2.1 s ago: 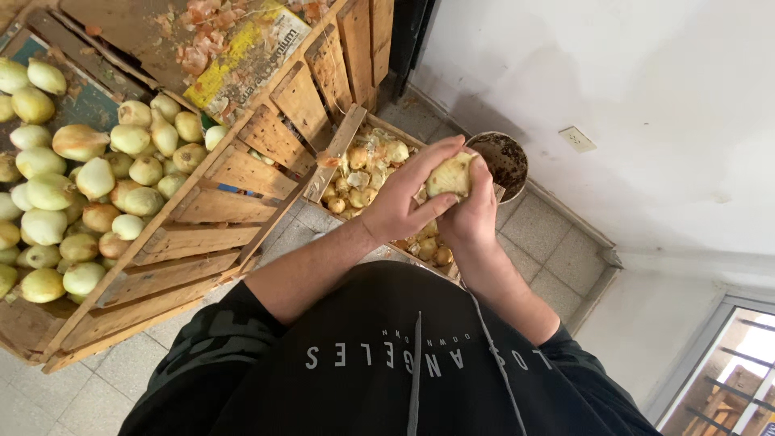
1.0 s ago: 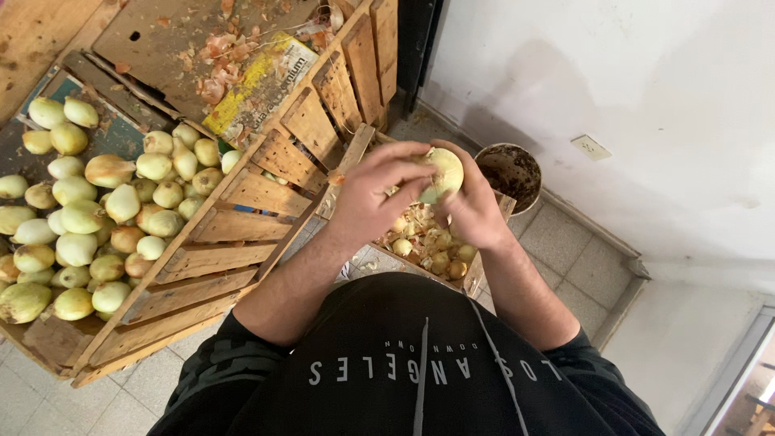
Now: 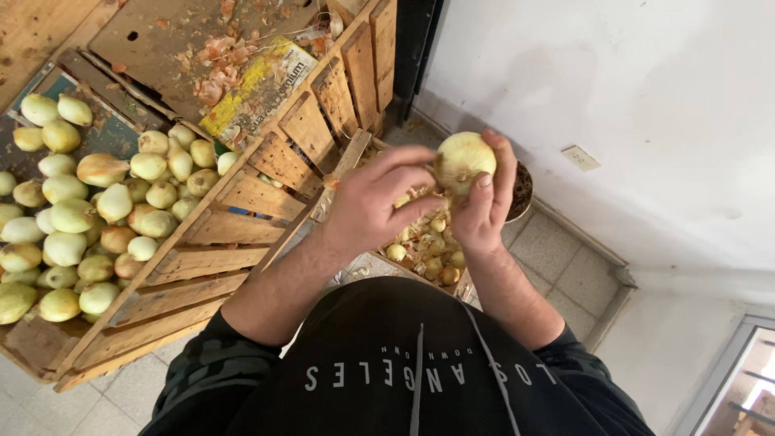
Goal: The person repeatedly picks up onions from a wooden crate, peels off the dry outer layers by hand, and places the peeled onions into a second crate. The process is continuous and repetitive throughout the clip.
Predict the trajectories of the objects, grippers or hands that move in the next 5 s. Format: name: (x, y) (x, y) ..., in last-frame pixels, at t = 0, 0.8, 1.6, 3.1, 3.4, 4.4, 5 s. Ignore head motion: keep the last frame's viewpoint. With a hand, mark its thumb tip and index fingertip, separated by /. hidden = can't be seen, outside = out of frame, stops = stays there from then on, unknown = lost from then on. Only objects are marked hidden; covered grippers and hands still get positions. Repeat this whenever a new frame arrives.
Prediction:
large pale yellow onion: (465, 162) (454, 194) (458, 212) (430, 191) (432, 191) (429, 206) (425, 202)
left hand: (441, 195)/(433, 184) (469, 213)/(475, 167) (480, 231)/(480, 191) (406, 180)/(409, 179) (412, 173)/(416, 172) (425, 206)/(417, 202) (423, 200)/(423, 190)
right hand: (499, 176)/(500, 140) (534, 185)/(469, 144) (498, 204)/(480, 169) (437, 189)/(431, 167) (447, 178)/(433, 165) (468, 176)/(415, 170) (458, 174)/(418, 161)

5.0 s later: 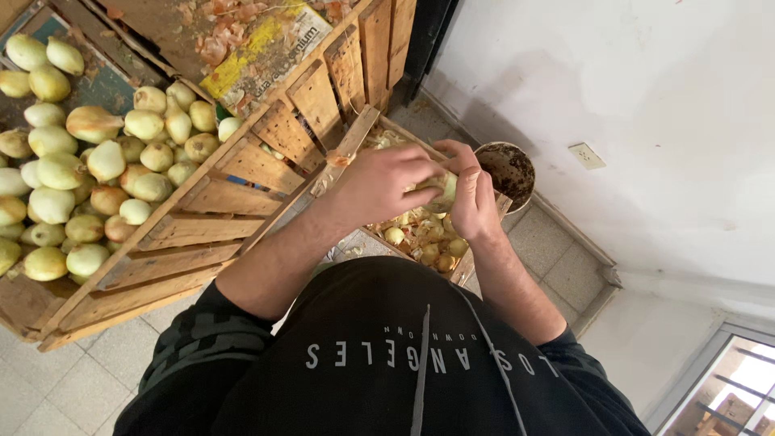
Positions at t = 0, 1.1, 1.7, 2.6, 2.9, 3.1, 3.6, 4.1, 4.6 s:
large pale yellow onion: (437, 190) (439, 195) (441, 191) (450, 203) (445, 193) (447, 201) (452, 177) stops
left hand: (435, 188)/(436, 177) (432, 194)/(429, 180) (432, 193)/(431, 184) (427, 173)/(440, 150) (430, 158)/(431, 160) (399, 140)/(401, 125) (438, 180)/(444, 165) (444, 185)/(436, 173) (389, 179)/(395, 174)
right hand: (477, 165)/(433, 146) (467, 180)/(434, 147) (464, 185)/(439, 138) (449, 235)/(457, 175) (415, 210)/(462, 171) (433, 206)/(460, 181) (490, 153)/(453, 144) (474, 152)/(441, 148) (475, 147)/(445, 150)

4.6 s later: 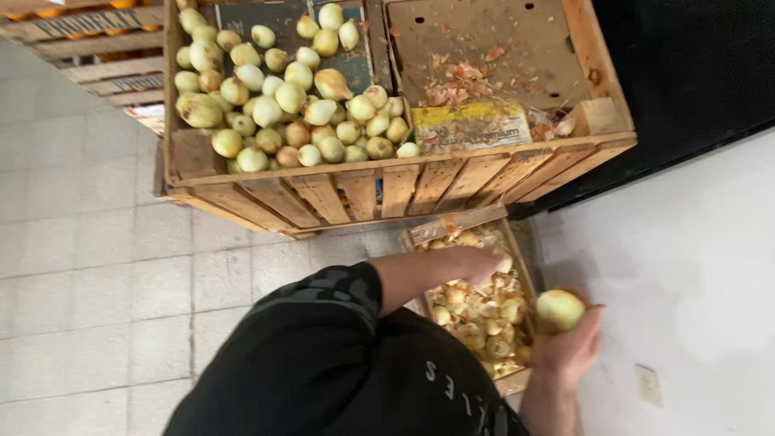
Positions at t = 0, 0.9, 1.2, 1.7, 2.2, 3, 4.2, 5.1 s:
large pale yellow onion: (559, 310) (362, 129) stops
pale yellow onion: hidden hidden hidden hidden (512, 324) (544, 320) (549, 293) (579, 310)
left hand: (493, 273)/(499, 273) (378, 192)/(369, 156) (390, 256)/(385, 254) (433, 296)/(421, 290) (508, 346)/(532, 315) (557, 295)/(555, 298) (563, 288)/(574, 284) (568, 318)/(599, 314)
right hand: (600, 308)/(570, 290) (460, 335)/(468, 332) (451, 328)/(471, 330) (459, 333)/(474, 331) (535, 327)/(520, 325) (555, 315)/(558, 304) (553, 319)/(567, 304) (590, 321)/(584, 294)

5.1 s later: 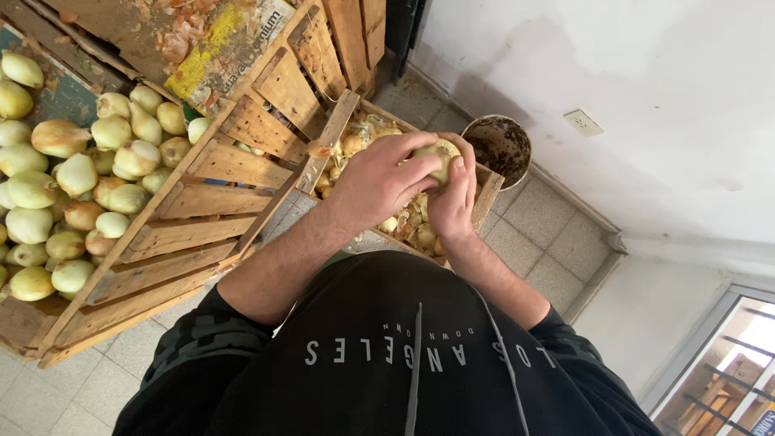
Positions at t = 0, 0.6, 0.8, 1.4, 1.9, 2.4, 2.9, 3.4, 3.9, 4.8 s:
pale yellow onion: (437, 161) (443, 152) (437, 166) (446, 163) (444, 152) (444, 155) (447, 154) (449, 153) (453, 150) (458, 148)
left hand: (431, 179)/(446, 156) (428, 196)/(426, 178) (429, 188)/(435, 160) (424, 201)/(428, 197) (438, 179)/(443, 151) (425, 178)/(436, 156) (424, 176)/(439, 148) (427, 171)/(439, 146) (430, 168)/(441, 148) (434, 166)/(436, 154)
right hand: (457, 160)/(438, 138) (469, 150)/(450, 129) (457, 157)/(439, 142) (478, 151)/(446, 136) (474, 156)/(469, 136) (453, 160)/(464, 128) (457, 161)/(470, 131) (460, 158)/(474, 129) (466, 154)/(472, 126) (457, 159)/(479, 125)

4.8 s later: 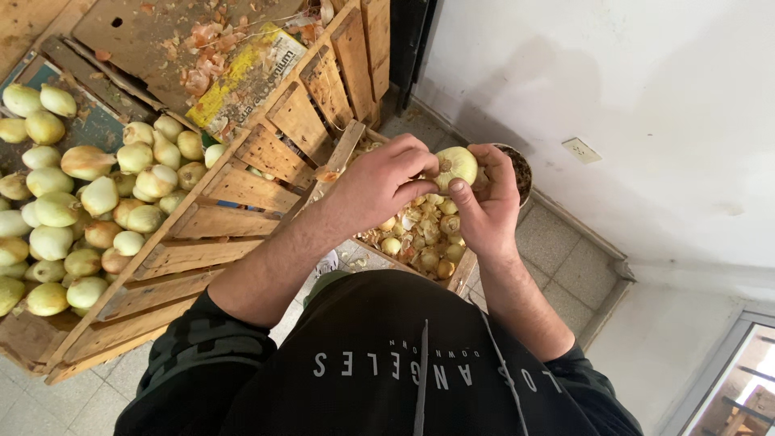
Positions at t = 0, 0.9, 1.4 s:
pale yellow onion: (454, 170) (461, 170) (439, 193)
left hand: (432, 186)/(434, 174) (422, 195)/(422, 166) (428, 215)/(430, 183)
right hand: (454, 180)/(475, 148) (480, 173)/(477, 144) (465, 188)/(445, 157)

